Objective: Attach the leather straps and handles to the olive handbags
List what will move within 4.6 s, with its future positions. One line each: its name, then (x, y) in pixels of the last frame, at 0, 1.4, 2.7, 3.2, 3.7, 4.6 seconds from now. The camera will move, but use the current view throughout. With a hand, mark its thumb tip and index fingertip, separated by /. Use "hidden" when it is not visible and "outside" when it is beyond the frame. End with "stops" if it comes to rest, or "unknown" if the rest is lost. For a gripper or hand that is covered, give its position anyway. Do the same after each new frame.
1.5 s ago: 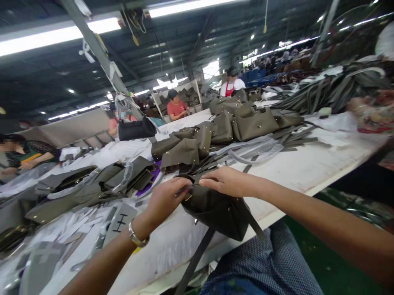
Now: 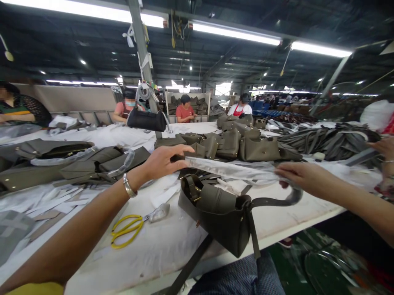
olive leather strap in clear plastic sleeve: (246, 174) (332, 198) (257, 227) (258, 227) (259, 217) (259, 226)
left hand: (192, 164)/(193, 152) (195, 214)/(200, 206) (180, 157)/(184, 153) (180, 157)/(184, 153) (191, 162)/(192, 154) (187, 158)/(187, 155)
right hand: (272, 169)/(279, 176) (289, 112)/(285, 114) (216, 175)/(215, 185) (215, 176)/(213, 183) (210, 168)/(209, 175) (223, 177)/(216, 182)

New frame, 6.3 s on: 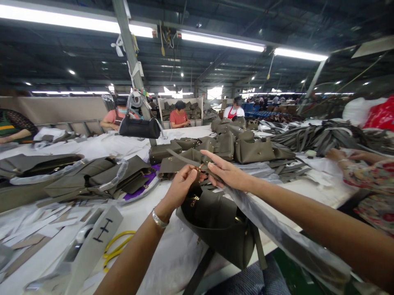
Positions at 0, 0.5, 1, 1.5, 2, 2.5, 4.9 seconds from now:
olive leather strap in clear plastic sleeve: (274, 231) (284, 210) (282, 194) (277, 202) (237, 191) (247, 180) (222, 183)
left hand: (200, 170)/(202, 170) (193, 167)/(193, 161) (200, 165)/(201, 160) (224, 175)/(222, 176) (211, 171)/(211, 169) (214, 180)/(216, 171) (188, 176)/(180, 185)
right hand: (207, 164)/(200, 152) (228, 189)/(222, 188) (211, 175)/(206, 165) (197, 130)/(192, 138) (236, 140)/(224, 129) (233, 175)/(230, 172) (255, 226)/(256, 224)

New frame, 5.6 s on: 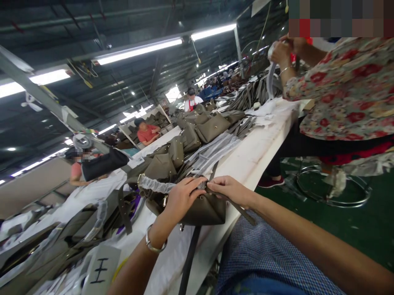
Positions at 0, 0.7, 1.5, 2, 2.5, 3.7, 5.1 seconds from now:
olive leather handbag with gold buckle: (199, 206) (195, 204) (188, 199) (180, 213) (187, 203) (183, 207) (183, 207)
olive leather strap in clear plastic sleeve: (161, 188) (201, 183) (107, 185) (129, 124) (177, 128) (147, 146) (164, 155)
left hand: (204, 189)/(206, 179) (197, 180)/(200, 177) (107, 146)/(109, 140) (128, 93)/(123, 71) unknown
right hand: (207, 184)/(214, 195) (210, 190)/(198, 177) (202, 178)/(202, 169) (135, 184)/(143, 153) (165, 148)/(166, 154) (166, 144)/(167, 152) (190, 157)/(195, 156)

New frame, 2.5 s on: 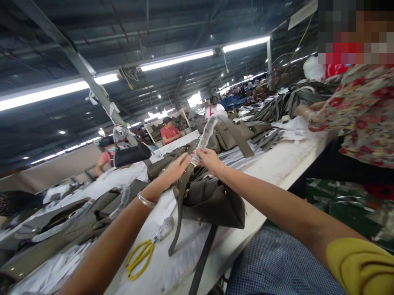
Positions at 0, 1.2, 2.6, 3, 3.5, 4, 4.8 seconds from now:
olive leather strap in clear plastic sleeve: (207, 131) (185, 142) (192, 153) (208, 172) (167, 178) (170, 186) (221, 177)
right hand: (193, 148)/(193, 153) (206, 142)/(204, 150) (216, 159)/(220, 160) (215, 167)/(221, 179) (226, 175)/(231, 188) (235, 181)/(235, 187) (227, 186)/(229, 179)

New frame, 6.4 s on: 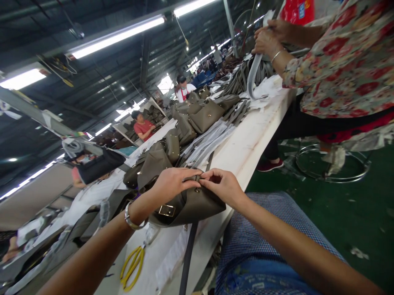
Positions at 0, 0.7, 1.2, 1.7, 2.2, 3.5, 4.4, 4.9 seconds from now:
olive leather handbag with gold buckle: (188, 202) (188, 204) (189, 199) (190, 200) (190, 205) (186, 203) (175, 200) (119, 236)
olive leather strap in clear plastic sleeve: (194, 178) (193, 179) (186, 179) (186, 180) (193, 179) (191, 180) (155, 182) (130, 174)
left hand: (200, 184)/(201, 175) (200, 186)/(200, 175) (196, 183)/(197, 175) (197, 182)/(198, 174) (198, 184)/(196, 176) (194, 184)/(195, 177) (153, 188)/(170, 192) (137, 167)/(165, 170)
right hand: (201, 180)/(202, 179) (201, 181)/(200, 180) (224, 185)/(222, 186) (220, 181)/(216, 175) (204, 182)/(204, 184) (201, 183)/(204, 184) (160, 181)/(165, 180) (116, 148)/(125, 174)

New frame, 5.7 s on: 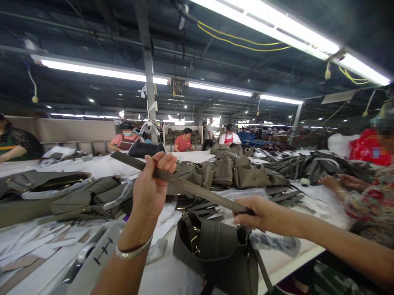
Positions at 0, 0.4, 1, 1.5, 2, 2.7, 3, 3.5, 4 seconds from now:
olive leather handbag with gold buckle: (217, 254) (217, 254) (215, 254) (213, 246) (206, 234) (211, 237) (213, 241) (213, 251) (213, 258)
olive leather strap in clear plastic sleeve: (262, 229) (299, 242) (277, 284) (258, 277) (245, 253) (248, 232) (246, 243) (227, 215) (246, 239)
left hand: (153, 157)/(166, 155) (189, 142)/(211, 139) (190, 238)/(194, 234) (196, 215)/(198, 207) (183, 194)/(190, 190) (211, 210)/(215, 202) (210, 207)/(212, 202) (221, 209)/(222, 202) (214, 206)/(214, 195)
right hand: (234, 220)/(238, 220) (203, 166)/(200, 165) (211, 208)/(217, 218) (209, 204)/(208, 213) (212, 207)/(213, 220) (208, 205)/(207, 189) (202, 198)/(198, 195) (250, 142)/(236, 149) (212, 210)/(214, 194)

